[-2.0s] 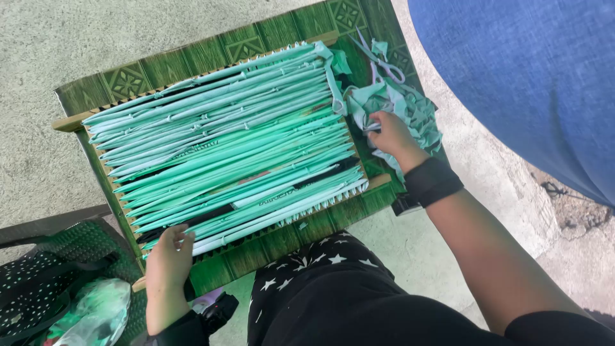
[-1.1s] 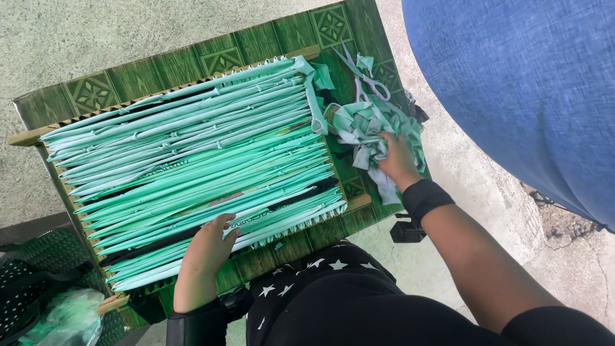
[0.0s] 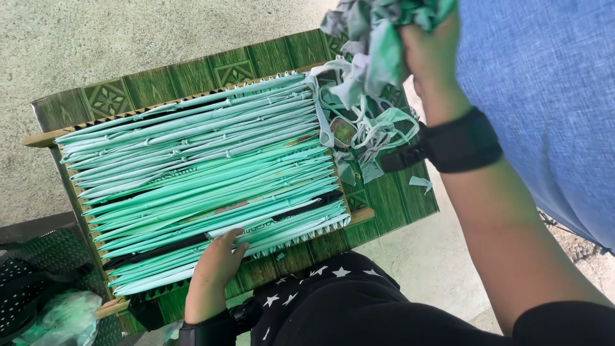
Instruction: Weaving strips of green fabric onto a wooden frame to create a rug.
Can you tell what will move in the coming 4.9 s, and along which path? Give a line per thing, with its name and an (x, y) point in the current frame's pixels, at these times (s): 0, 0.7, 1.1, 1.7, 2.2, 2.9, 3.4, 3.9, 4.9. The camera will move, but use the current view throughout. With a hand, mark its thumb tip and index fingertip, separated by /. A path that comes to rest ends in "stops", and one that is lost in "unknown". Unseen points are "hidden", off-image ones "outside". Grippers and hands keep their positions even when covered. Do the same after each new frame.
large pile of green-grey fabric strips: (382, 38) (350, 69) stops
small tangle of mint fabric strip: (386, 129) (386, 129) (386, 129) (386, 129) (386, 129) (386, 129) (386, 129) (379, 132) (371, 134)
small plastic tub of colorful bands: (343, 131) (343, 131) (343, 131) (343, 131) (347, 159) (362, 181) stops
left hand: (246, 244)/(241, 229) (245, 247)/(240, 231) (237, 251)/(231, 237) (235, 257)/(227, 243) (241, 254)/(232, 239) (243, 256)/(234, 239) (245, 252)/(235, 235) (244, 255)/(235, 235) (245, 258)/(234, 237)
right hand: (401, 17)/outside (358, 181)/(354, 171) (344, 169)/(339, 157) (366, 104)/(359, 100) (354, 168)/(343, 165) (392, 156)/(394, 147) (387, 187)/(388, 181) (395, 131)/(400, 125) (408, 123)/(410, 125)

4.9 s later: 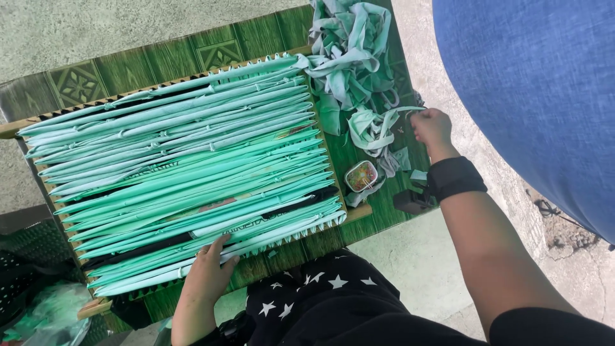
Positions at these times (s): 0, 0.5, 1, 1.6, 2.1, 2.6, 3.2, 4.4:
small plastic tub of colorful bands: (361, 177) (361, 177) (361, 177) (361, 177) (363, 146) (364, 139) stops
grey fabric scrap: (359, 196) (359, 196) (359, 196) (359, 196) (359, 196) (364, 187) (398, 168) (402, 155)
right hand: (412, 113)/(415, 115) (396, 158)/(398, 159) (381, 189)/(379, 183) (376, 186)/(378, 184) (379, 147)/(379, 148) (383, 173)/(383, 160) (416, 152)/(413, 138) (377, 175)/(377, 168)

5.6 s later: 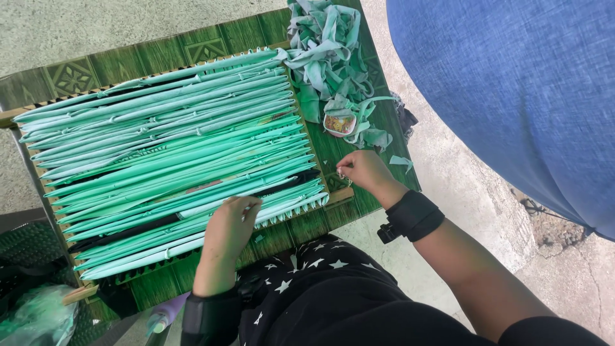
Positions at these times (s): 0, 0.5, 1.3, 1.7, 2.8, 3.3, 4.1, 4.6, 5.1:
thin chain of rubber bands: (343, 176) (309, 186) (315, 161) (323, 165) (330, 183) (315, 170) (316, 159) (321, 171) (327, 167)
left hand: (261, 206)/(259, 200) (303, 190)/(301, 187) (300, 195)/(308, 173) (306, 188)/(309, 168) (311, 202)/(315, 198) (301, 196)/(309, 178) (303, 177)/(308, 159) (300, 180)/(309, 160) (302, 183)/(316, 175)
right hand: (339, 171)/(339, 167) (316, 198)/(314, 193) (310, 162)/(319, 154) (325, 155)/(324, 150) (338, 183)/(333, 174) (314, 185)/(312, 163) (317, 161)/(317, 156) (322, 168)/(328, 156) (349, 177)/(352, 175)

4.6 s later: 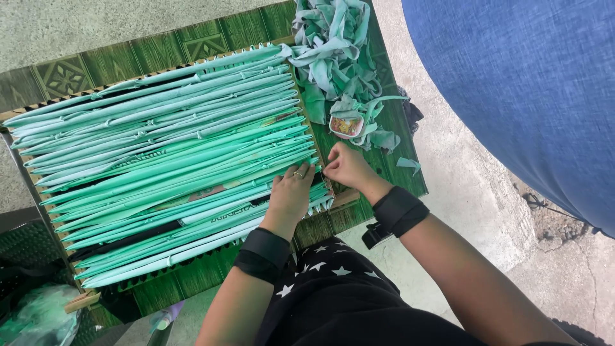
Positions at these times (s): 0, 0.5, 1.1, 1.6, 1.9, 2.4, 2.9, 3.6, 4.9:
thin chain of rubber bands: (325, 177) (330, 173) (337, 168) (311, 166) (296, 172) (301, 162) (311, 161) (312, 145) (311, 139)
left hand: (303, 184)/(312, 163) (305, 188)/(319, 179) (341, 181)/(336, 171) (310, 171)/(308, 165) (287, 179)/(285, 174) (301, 168)/(298, 165) (296, 159)/(297, 154) (275, 193)/(269, 161) (298, 149)/(300, 148)
right hand: (325, 172)/(332, 159) (353, 179)/(356, 177) (343, 166)/(340, 164) (315, 169)/(311, 162) (305, 171)/(305, 164) (302, 165)/(298, 151) (326, 161)/(323, 160) (306, 157)/(305, 129) (314, 141)/(311, 140)

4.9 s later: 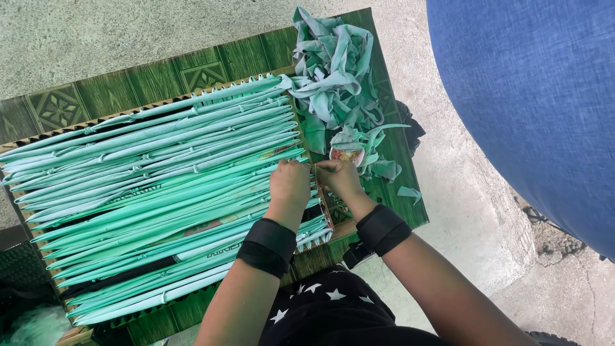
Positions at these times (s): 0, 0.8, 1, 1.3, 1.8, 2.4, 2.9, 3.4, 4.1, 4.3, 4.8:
thin chain of rubber bands: (313, 167) (314, 172) (306, 160) (309, 160) (314, 159) (305, 147) (312, 147) (287, 168) (242, 209) (242, 209) (262, 198)
left hand: (300, 178)/(302, 176) (268, 191)/(262, 181) (232, 222)/(222, 208) (231, 234)/(223, 221) (238, 237)/(228, 222) (240, 242)/(228, 224) (240, 246)/(229, 227) (255, 234)/(255, 219) (236, 213)/(237, 209) (238, 211)/(239, 207) (258, 198)/(258, 197)
right hand: (316, 169)/(314, 168) (312, 177)/(311, 159) (302, 172)/(304, 146) (306, 165)/(312, 149) (312, 156)/(319, 151) (307, 145)/(311, 140) (312, 140)/(317, 132) (271, 222)/(274, 215) (247, 216)/(248, 211) (244, 215)/(247, 207) (266, 201)/(266, 196)

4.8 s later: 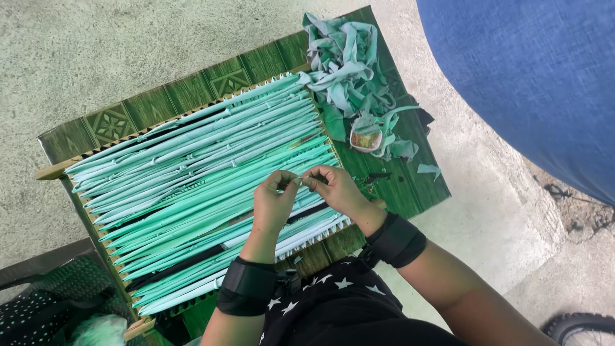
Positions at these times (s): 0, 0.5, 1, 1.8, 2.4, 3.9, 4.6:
thin chain of rubber bands: (300, 180) (321, 163) (316, 129) (315, 124) (321, 117) (308, 90) (298, 87)
left hand: (297, 181)/(296, 180) (306, 163)/(302, 164) (311, 149)/(315, 129) (310, 151)/(314, 128) (310, 136)/(313, 121) (306, 115)/(297, 89) (295, 107)/(290, 87)
right hand: (305, 181)/(303, 178) (336, 161)/(330, 161) (322, 127)/(325, 128) (318, 123)/(322, 123) (323, 114)/(325, 112) (312, 83)/(308, 83) (298, 85)/(301, 84)

